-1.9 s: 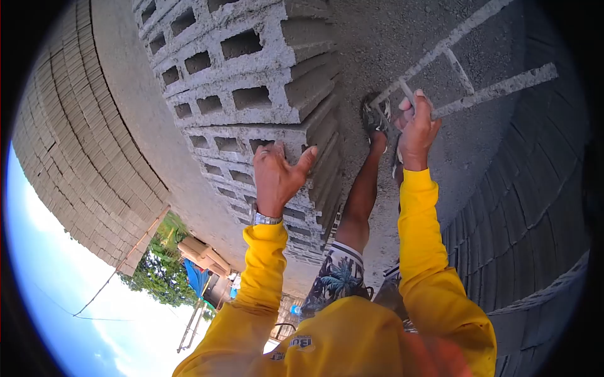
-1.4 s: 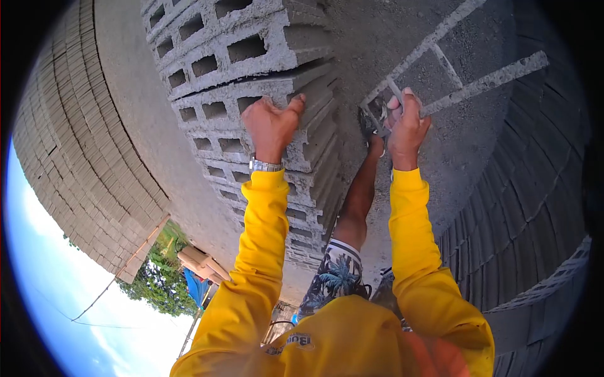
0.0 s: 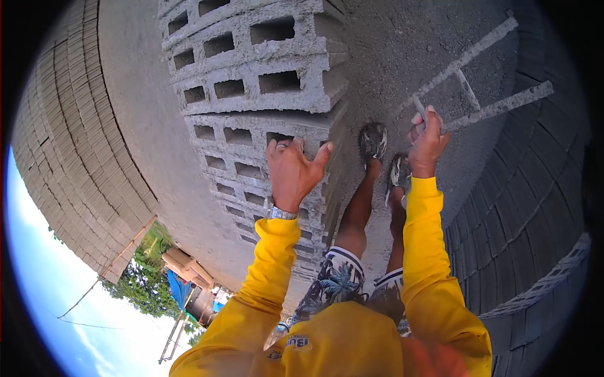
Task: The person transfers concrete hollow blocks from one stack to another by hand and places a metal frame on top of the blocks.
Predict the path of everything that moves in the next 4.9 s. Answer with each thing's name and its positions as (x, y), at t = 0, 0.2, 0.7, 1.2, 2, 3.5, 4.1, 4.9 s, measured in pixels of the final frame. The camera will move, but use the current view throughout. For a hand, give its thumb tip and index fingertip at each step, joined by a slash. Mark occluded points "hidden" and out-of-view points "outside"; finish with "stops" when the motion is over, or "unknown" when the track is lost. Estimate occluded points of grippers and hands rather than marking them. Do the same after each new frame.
ladder-shaped metal frame: (464, 91) (485, 101) outside (138, 50) (468, 28) outside outside outside
left hand: (325, 146)/(302, 149) (303, 109)/(273, 102) (323, 78)/(304, 86) (318, 82)/(308, 86) (331, 93)/(307, 102) (322, 23)/(300, 35) (311, 34)/(296, 45) (313, 48)/(283, 58)
right hand: (432, 110)/(419, 120) (451, 117)/(436, 129) (315, 15)/(326, 64) (185, 79)/(212, 87) (429, 50)/(416, 70) (419, 8)/(408, 29) outside outside/(389, 2)

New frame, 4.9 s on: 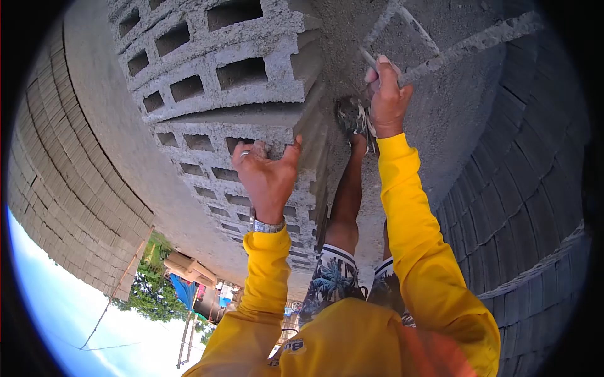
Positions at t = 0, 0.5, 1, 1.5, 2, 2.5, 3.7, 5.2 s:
ladder-shaped metal frame: (422, 33) (533, 79) hidden (461, 21) outside (436, 8) outside outside
left hand: (296, 144)/(269, 151) (290, 73)/(261, 75) (295, 93)/(274, 98) (302, 82)/(272, 97) (294, 88)/(266, 107) (290, 89)/(261, 108) (298, 17)/(267, 37) (296, 7)/(264, 25)
right hand: (384, 60)/(371, 80) (460, 96)/(431, 119) unknown

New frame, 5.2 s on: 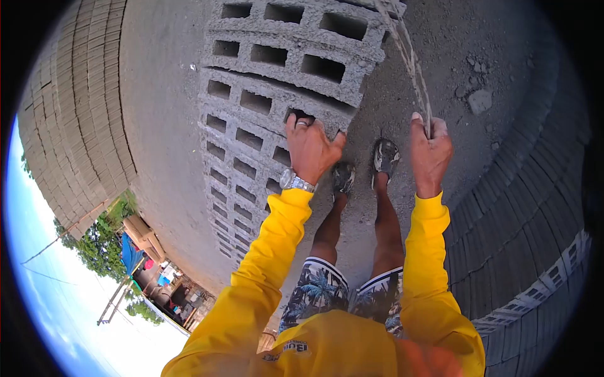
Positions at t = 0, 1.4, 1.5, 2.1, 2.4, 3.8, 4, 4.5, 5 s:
ladder-shaped metal frame: (408, 57) (319, 65) stops
gray concrete hollow block: hidden (244, 259) (244, 259) (244, 259) (245, 258) (375, 372) (385, 370) (390, 366) (392, 366)
left hand: (342, 134)/(320, 132) (252, 284)/(251, 281) (245, 280)/(244, 277) (222, 247)/(215, 238) (224, 246)/(220, 239) outside/(343, 375) outside/(353, 375) outside/(359, 376) (327, 339)/(327, 332)
right hand: (415, 121)/(423, 126) (280, 305)/(282, 301) (277, 305)/(280, 302) (251, 288)/(256, 283) (243, 274)/(255, 274) outside outside (393, 376)/(401, 375) outside

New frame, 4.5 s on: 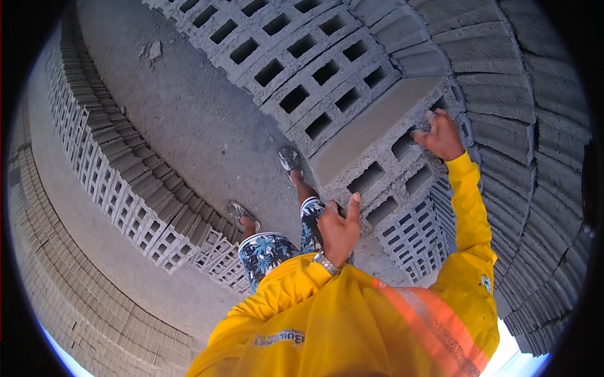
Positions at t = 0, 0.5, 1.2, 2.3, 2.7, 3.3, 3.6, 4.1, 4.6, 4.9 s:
gray concrete hollow block: (389, 141) (401, 143) stops
gray concrete hollow block: (177, 256) (177, 256) (179, 255) (207, 244) (281, 157) (373, 109) (376, 113) (387, 105) stops
left hand: (356, 196)/(342, 214) (249, 232)/(247, 227) (170, 263)/(170, 267) (195, 282)/(197, 284) (229, 227)/(230, 245) (324, 158)/(310, 182) (329, 170)/(315, 181) (180, 253)/(182, 251) (155, 257)/(155, 259) (158, 257)/(158, 259)
right hand: (417, 132)/(428, 116) (292, 163)/(307, 142) (175, 264)/(182, 259) (202, 251)/(209, 242) (290, 162)/(315, 151) (396, 92)/(416, 88) (397, 93)/(411, 78) (159, 226)/(164, 217) (161, 251)/(170, 246) (162, 247)/(172, 241)

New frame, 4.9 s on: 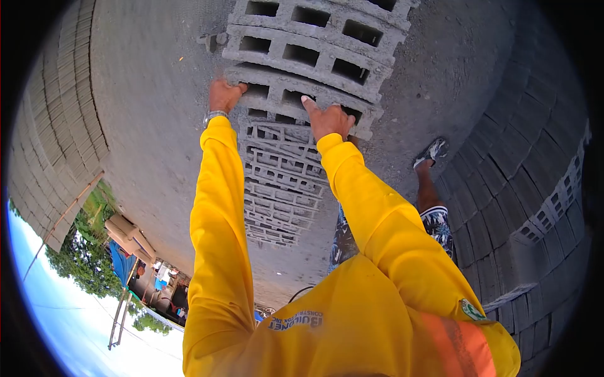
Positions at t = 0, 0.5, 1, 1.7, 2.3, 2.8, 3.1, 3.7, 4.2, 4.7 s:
gray concrete hollow block: (296, 98) (414, 180) (537, 258) (531, 262) stops
gray concrete hollow block: (301, 55) (301, 55) (301, 55) (301, 55) (301, 55) (301, 55) (301, 59) (375, 107) (551, 219) (552, 249)
left hand: (243, 83)/(232, 81) (361, 204)/(346, 199) (530, 273)/(518, 276) (537, 281)/(528, 281) (494, 210)/(487, 196) (249, 45)/(221, 44) (248, 44)/(235, 44) (311, 124)/(289, 131) (549, 238)/(538, 229) (559, 268)/(551, 267)
right hand: (309, 101)/(329, 114) (438, 193)/(446, 196) (545, 279)/(544, 281) (540, 274)/(543, 272) (567, 271)/(566, 266) (329, 77)/(347, 83) (315, 66)/(336, 80) (403, 110)/(415, 116) (565, 246)/(565, 244) (563, 266)/(563, 264)

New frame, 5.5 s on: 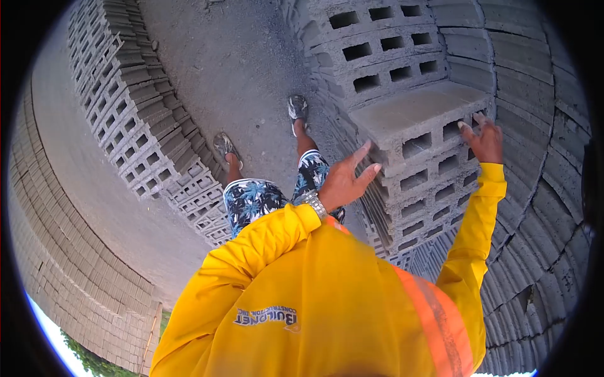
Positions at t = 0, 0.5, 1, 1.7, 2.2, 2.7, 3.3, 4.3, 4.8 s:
gray concrete hollow block: (152, 183) (152, 183) (158, 180) (179, 181) (328, 83) (433, 82) (433, 86) (410, 78) (410, 78)
gray concrete hollow block: (141, 169) (141, 169) (141, 169) (141, 169) (141, 169) (141, 169) (141, 169) (144, 170) (156, 166)
left hand: (374, 168)/(359, 144) (158, 207)/(158, 209) (143, 188)/(141, 188) (162, 214)/(163, 214) (250, 138)/(247, 144) (398, 104)/(374, 126) (404, 108)/(382, 128) (131, 179)/(128, 180) (139, 194)/(139, 202)
right hand: (467, 123)/(481, 116) (169, 187)/(175, 178) (155, 187)/(168, 179) (183, 178)/(193, 171) (353, 81)/(378, 82) (459, 86)/(468, 86) (457, 87)/(468, 80) (141, 172)/(149, 169) (157, 162)/(163, 157)

